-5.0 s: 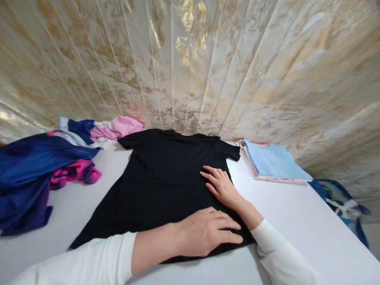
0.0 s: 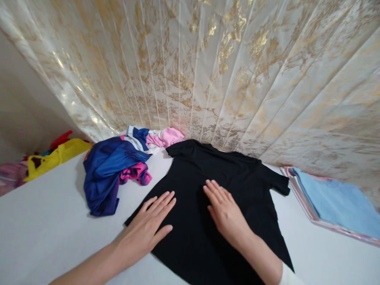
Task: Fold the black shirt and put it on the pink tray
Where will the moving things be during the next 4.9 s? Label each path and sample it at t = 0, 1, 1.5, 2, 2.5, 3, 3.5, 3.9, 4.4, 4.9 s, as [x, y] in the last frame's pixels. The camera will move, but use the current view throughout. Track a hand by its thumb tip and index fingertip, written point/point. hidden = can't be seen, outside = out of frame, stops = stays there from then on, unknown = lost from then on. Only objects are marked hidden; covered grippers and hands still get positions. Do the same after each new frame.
black T-shirt: [215, 198] [211, 201] [212, 205] [210, 199] [211, 203] [211, 201] [212, 203] [211, 201] stops
left hand: [171, 223]/[178, 199] [171, 265]/[195, 239] [216, 226]/[219, 223] [191, 146]/[190, 143] [193, 146]/[190, 145] [193, 143]/[193, 143] [205, 150]/[210, 144] [213, 151]/[212, 148] [213, 151]/[213, 148] [213, 199]/[216, 183]
right hand: [213, 204]/[202, 188] [213, 283]/[203, 256] [230, 202]/[222, 188] [244, 159]/[243, 158] [243, 160]/[242, 160] [238, 160]/[238, 159] [244, 163]/[243, 161] [248, 158]/[246, 158] [245, 161]/[241, 158] [259, 203]/[261, 190]

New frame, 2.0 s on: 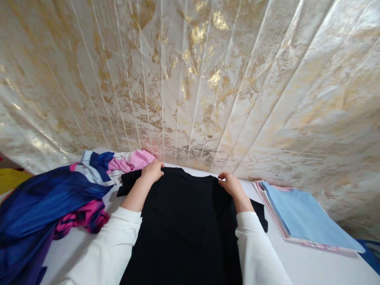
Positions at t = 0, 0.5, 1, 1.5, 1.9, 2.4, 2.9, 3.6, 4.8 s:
left hand: [165, 171]/[164, 167] [167, 171]/[165, 169] [168, 167]/[168, 168] [180, 175]/[186, 168] [189, 174]/[188, 171] [189, 175]/[189, 171] [187, 239]/[191, 216] [174, 257]/[182, 229] [192, 284]/[209, 252]
right hand: [220, 181]/[219, 179] [219, 181]/[218, 182] [214, 182]/[215, 180] [221, 184]/[220, 182] [224, 179]/[222, 179] [221, 182]/[217, 179] [237, 232]/[238, 214] outside/[252, 253] [215, 196]/[221, 187]

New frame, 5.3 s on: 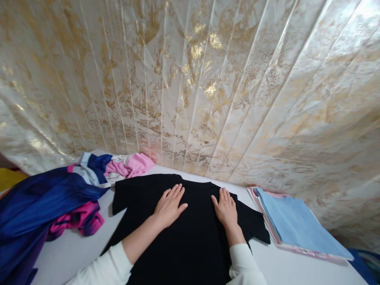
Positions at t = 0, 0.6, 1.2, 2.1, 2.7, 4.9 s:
black T-shirt: [183, 241] [183, 241] [183, 241] [183, 241] [183, 241] [179, 229]
left hand: [185, 205]/[184, 190] [157, 178]/[156, 173] [172, 177]/[175, 175] [172, 229]/[177, 207] [171, 235]/[176, 235] [134, 178]/[133, 175]

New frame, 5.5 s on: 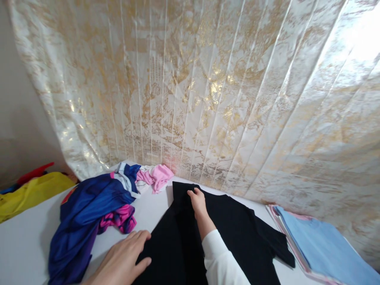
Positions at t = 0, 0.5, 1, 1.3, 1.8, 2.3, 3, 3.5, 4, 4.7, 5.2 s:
black T-shirt: [205, 247] [206, 250] [213, 253] [213, 249] [218, 243] [218, 248] [218, 269] [222, 261] [222, 261] outside outside
right hand: [188, 188]/[188, 191] [201, 186]/[203, 186] [212, 201]/[213, 196] [211, 206]/[215, 193] [212, 209]/[207, 198] [210, 213]/[209, 203] outside/[178, 263] outside/[185, 271] outside/[187, 270] outside outside

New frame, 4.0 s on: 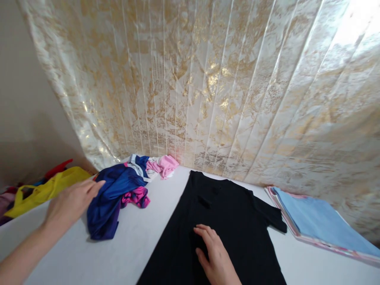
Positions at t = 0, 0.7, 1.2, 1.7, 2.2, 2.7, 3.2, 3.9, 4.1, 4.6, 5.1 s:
black T-shirt: [221, 226] [217, 237] [218, 238] [220, 229] [217, 213] [216, 212] [217, 218] [218, 218] [219, 220] [219, 222] [218, 216]
right hand: [202, 251]/[192, 232] outside outside [206, 261]/[205, 239] [229, 200]/[232, 190] [210, 208]/[203, 199] [185, 269]/[174, 250] [185, 255]/[177, 255] [182, 259]/[179, 260] [175, 271]/[174, 272] [198, 226]/[199, 208]

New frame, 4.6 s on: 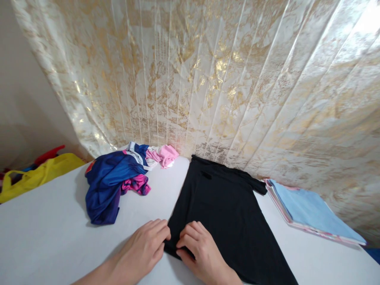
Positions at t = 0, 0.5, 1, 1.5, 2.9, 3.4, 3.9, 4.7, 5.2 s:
left hand: [158, 242]/[168, 244] [165, 236]/[179, 239] [168, 240]/[179, 242] [173, 247]/[180, 249] unknown
right hand: [179, 250]/[177, 251] [199, 212]/[199, 196] [191, 201]/[189, 189] [190, 199]/[190, 186] [192, 170]/[193, 166] [195, 179]/[194, 167] [196, 183]/[193, 172] [185, 253]/[178, 247] [191, 246]/[181, 245]

